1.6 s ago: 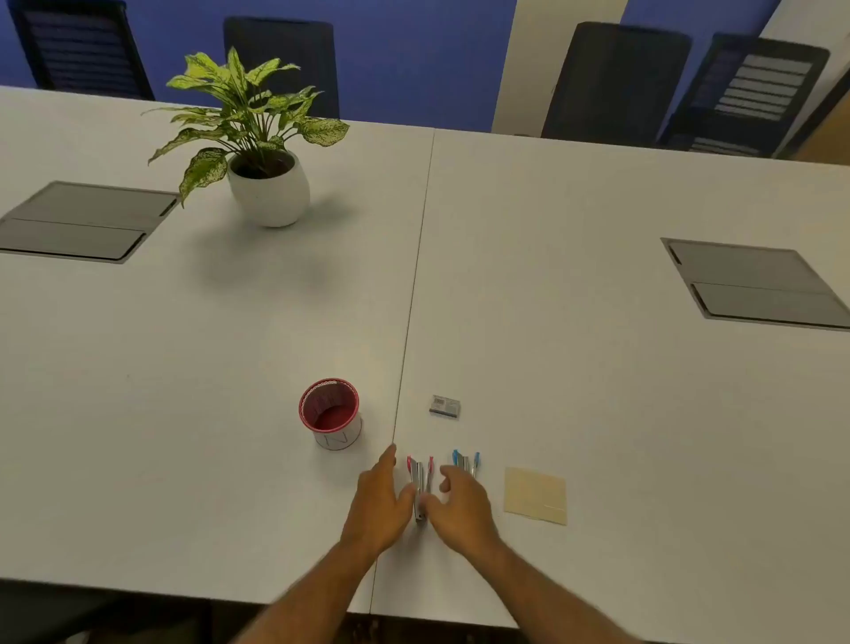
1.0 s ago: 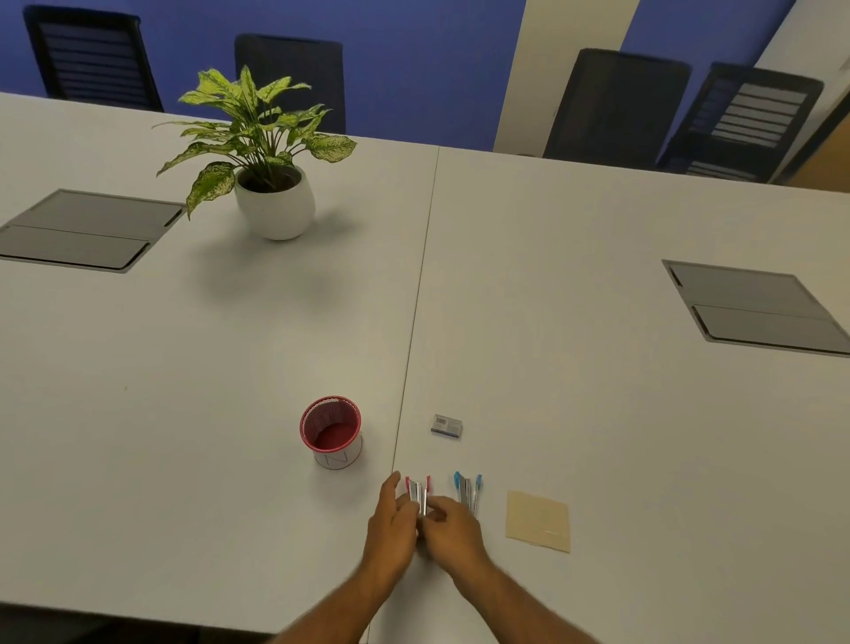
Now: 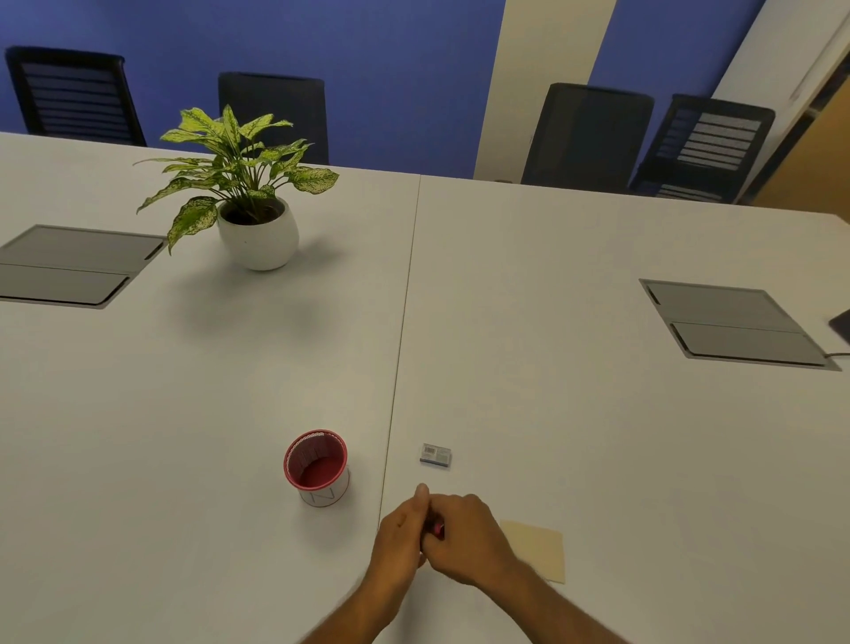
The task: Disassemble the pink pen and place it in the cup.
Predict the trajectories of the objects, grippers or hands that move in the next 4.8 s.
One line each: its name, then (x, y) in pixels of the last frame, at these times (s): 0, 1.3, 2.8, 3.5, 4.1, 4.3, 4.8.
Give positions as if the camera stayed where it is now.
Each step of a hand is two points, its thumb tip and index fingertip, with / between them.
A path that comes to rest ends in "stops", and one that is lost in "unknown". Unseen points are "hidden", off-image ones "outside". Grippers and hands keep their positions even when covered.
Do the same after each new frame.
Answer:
pink metal stapler: (436, 527) hidden (423, 526) (425, 494) (462, 494) (474, 501) (471, 521)
left hand: (424, 485)/(449, 512) (418, 471)/(431, 512) (417, 464)/(448, 468) (347, 451)/(395, 446) (425, 489)/(429, 477) (425, 459)/(434, 447) (434, 468)/(442, 451)
right hand: (417, 527)/(412, 516) (421, 496)/(411, 505) (427, 502)/(430, 516) (439, 495)/(452, 484) (463, 442)/(451, 448) (453, 444)/(440, 458) (451, 475)/(440, 486)

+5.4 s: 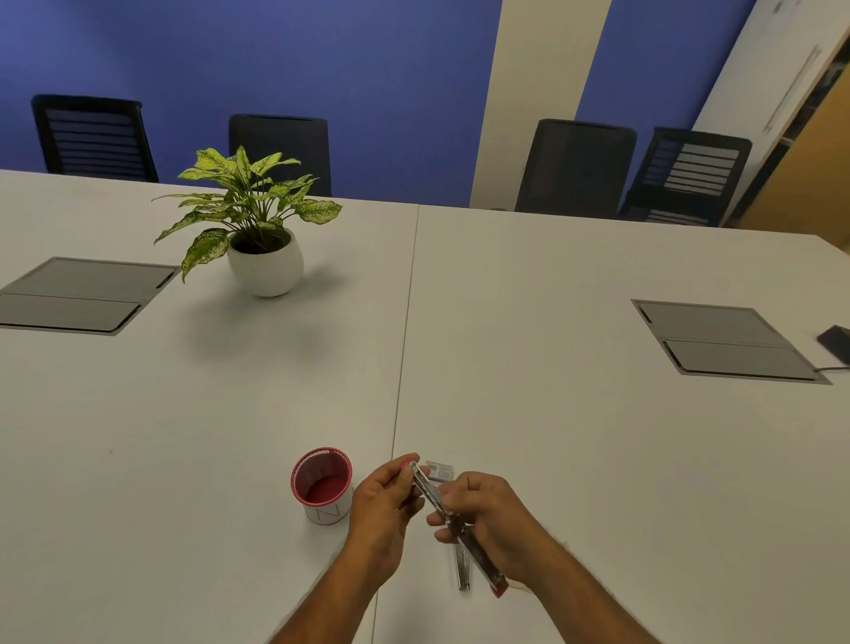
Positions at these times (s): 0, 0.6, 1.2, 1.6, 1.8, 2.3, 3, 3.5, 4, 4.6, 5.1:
pink metal stapler: (454, 523) (461, 521) (461, 521) (461, 516) (460, 513) (462, 509) (463, 513) (446, 494) (429, 480) (449, 473) (441, 484)
left hand: (409, 472)/(418, 460) (412, 467)/(412, 454) (419, 476)/(412, 461) (413, 466)/(413, 454) (419, 468)/(414, 451) (430, 478)/(416, 450) (417, 463)/(416, 457) (393, 458)/(414, 457) (402, 457)/(438, 450) (400, 449)/(433, 442) (362, 449)/(384, 455)
right hand: (440, 505)/(441, 507) (450, 509)/(445, 515) (447, 510)/(444, 513) (449, 502)/(446, 507) (449, 503)/(446, 506) (451, 495)/(449, 499) (459, 497)/(448, 504) (436, 503)/(444, 494) (427, 514)/(433, 481) (421, 514)/(443, 464) (433, 490)/(446, 499)

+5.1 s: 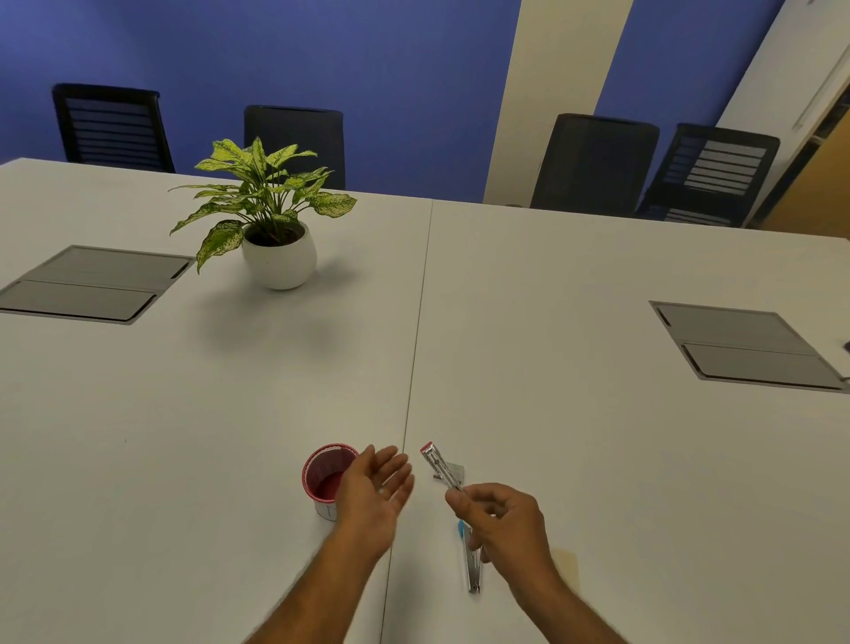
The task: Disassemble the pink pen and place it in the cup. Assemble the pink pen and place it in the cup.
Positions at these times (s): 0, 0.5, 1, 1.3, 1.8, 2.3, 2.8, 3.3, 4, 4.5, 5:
pink metal stapler: (456, 487) (449, 532) (445, 549) (435, 556) (438, 565) stops
small gray staple box: (453, 473) (453, 473) (453, 473) (453, 473) (453, 473) (448, 469) (460, 466) (456, 471) (455, 475) (452, 485) (454, 492)
left hand: (375, 448)/(397, 454) (340, 477)/(343, 471) (344, 478)/(346, 458) (342, 468)/(349, 465) (409, 466)/(422, 439) (443, 492)/(425, 438) (441, 474)/(432, 442) (456, 466)/(435, 472) (447, 472)/(445, 475) (444, 480)/(439, 487) (449, 488)/(444, 494)
right hand: (447, 493)/(459, 502) (441, 547)/(449, 539) (440, 552)/(442, 548) (427, 561)/(438, 557) (455, 506)/(469, 481) (455, 516)/(466, 459) (474, 468)/(479, 457) (469, 473)/(476, 465) (473, 477)/(485, 459) (484, 490)/(470, 480) (478, 493)/(473, 488)

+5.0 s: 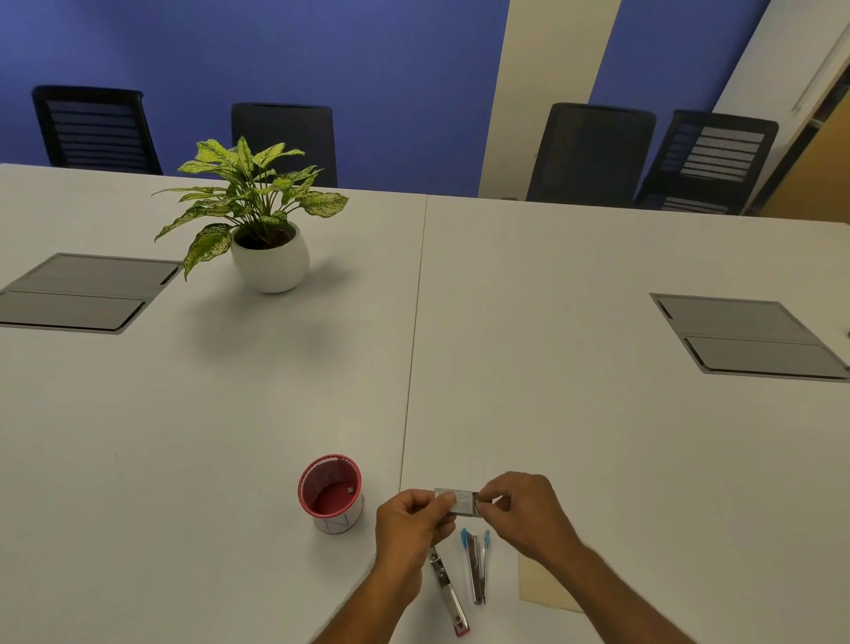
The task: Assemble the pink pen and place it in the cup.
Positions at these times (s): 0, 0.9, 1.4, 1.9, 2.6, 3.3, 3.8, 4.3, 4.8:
small gray staple box: (456, 502) (458, 506) (440, 502) (438, 504) (440, 500) (454, 509) (457, 507) (457, 504) (455, 496)
left hand: (450, 499)/(446, 505) (449, 503)/(447, 510) (432, 502)/(426, 509) (428, 504)/(424, 510) (432, 501)/(426, 507) (438, 505)/(439, 507) (438, 505)/(431, 499) (442, 504)/(435, 497) (447, 499)/(438, 493)
right hand: (481, 503)/(475, 497) (489, 494)/(489, 500) (512, 511)/(511, 518) (540, 602)/(521, 575) (532, 616)/(526, 598) (486, 508)/(477, 506) (484, 509)/(484, 507) (481, 503)/(480, 502) (474, 502)/(473, 488)

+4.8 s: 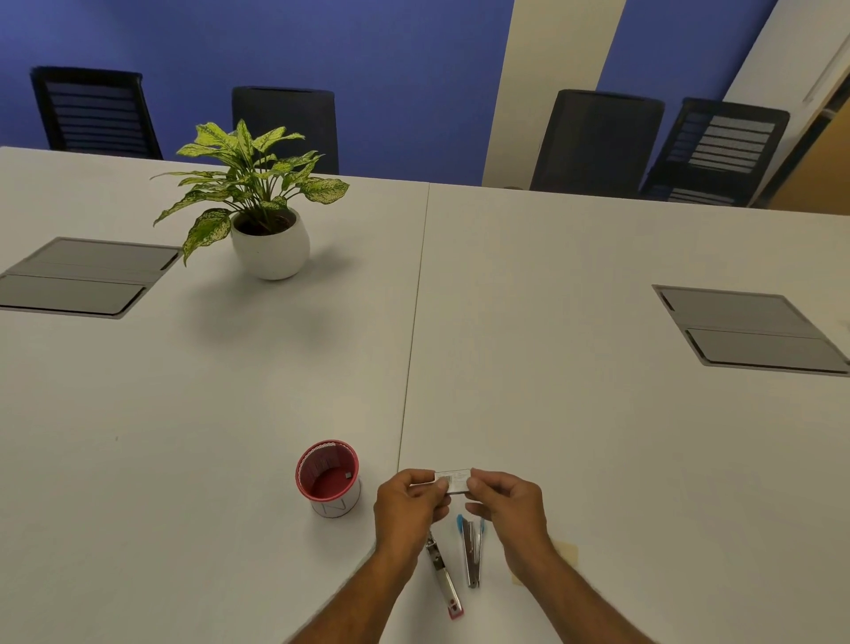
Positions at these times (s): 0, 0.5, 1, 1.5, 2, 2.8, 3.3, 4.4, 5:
pink metal stapler: (438, 562) (438, 562) (438, 562) (438, 562) (435, 548) (458, 551) (476, 552) (475, 554) (459, 538)
left hand: (443, 484)/(434, 479) (436, 476)/(442, 465) (435, 486)/(426, 453) (435, 498)/(430, 466) (399, 511)/(396, 491) (425, 509)/(439, 499) (446, 506)/(463, 496) (443, 514)/(459, 501) (421, 503)/(433, 491)
right hand: (470, 488)/(470, 474) (469, 487)/(470, 471) (463, 516)/(468, 470) (450, 512)/(460, 482) (428, 570)/(441, 569) (456, 572)/(463, 573) (446, 495)/(462, 521) (468, 524)/(458, 515) (486, 510)/(480, 512)

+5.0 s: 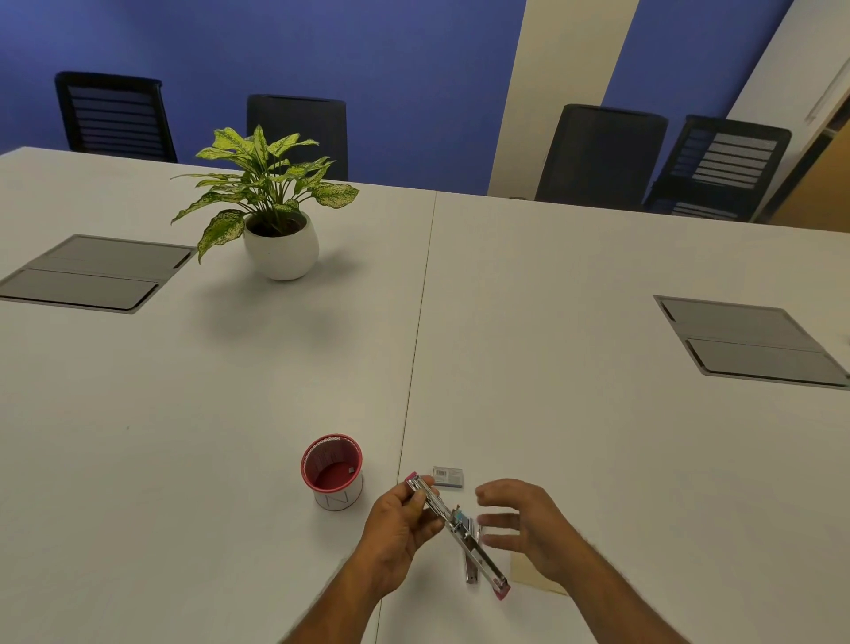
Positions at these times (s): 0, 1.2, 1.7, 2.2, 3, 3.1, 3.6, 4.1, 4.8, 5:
pink metal stapler: (458, 531) (453, 524) (464, 524) (462, 524) (408, 538) (403, 535) (405, 533) (419, 538) (428, 540) (441, 535)
short silver staple strip: hidden hidden (469, 503) (464, 506) hidden hidden hidden hidden (451, 501) (449, 490)
left hand: (422, 497)/(434, 486) (417, 493)/(429, 483) (428, 495)/(441, 485) (425, 498)/(437, 487) (371, 512)/(384, 500) (367, 512)/(380, 499) (369, 510)/(381, 498) (383, 512)/(394, 500) (395, 514)/(407, 501) (407, 508)/(419, 497)
right hand: (485, 504)/(479, 506) (499, 529)/(499, 525) (472, 502)/(472, 488) (472, 496)/(470, 491) (442, 520)/(417, 497) (444, 529)/(415, 501) (457, 527)/(444, 526) (459, 539)/(450, 537) (454, 507)/(452, 496) (450, 501)/(454, 492)

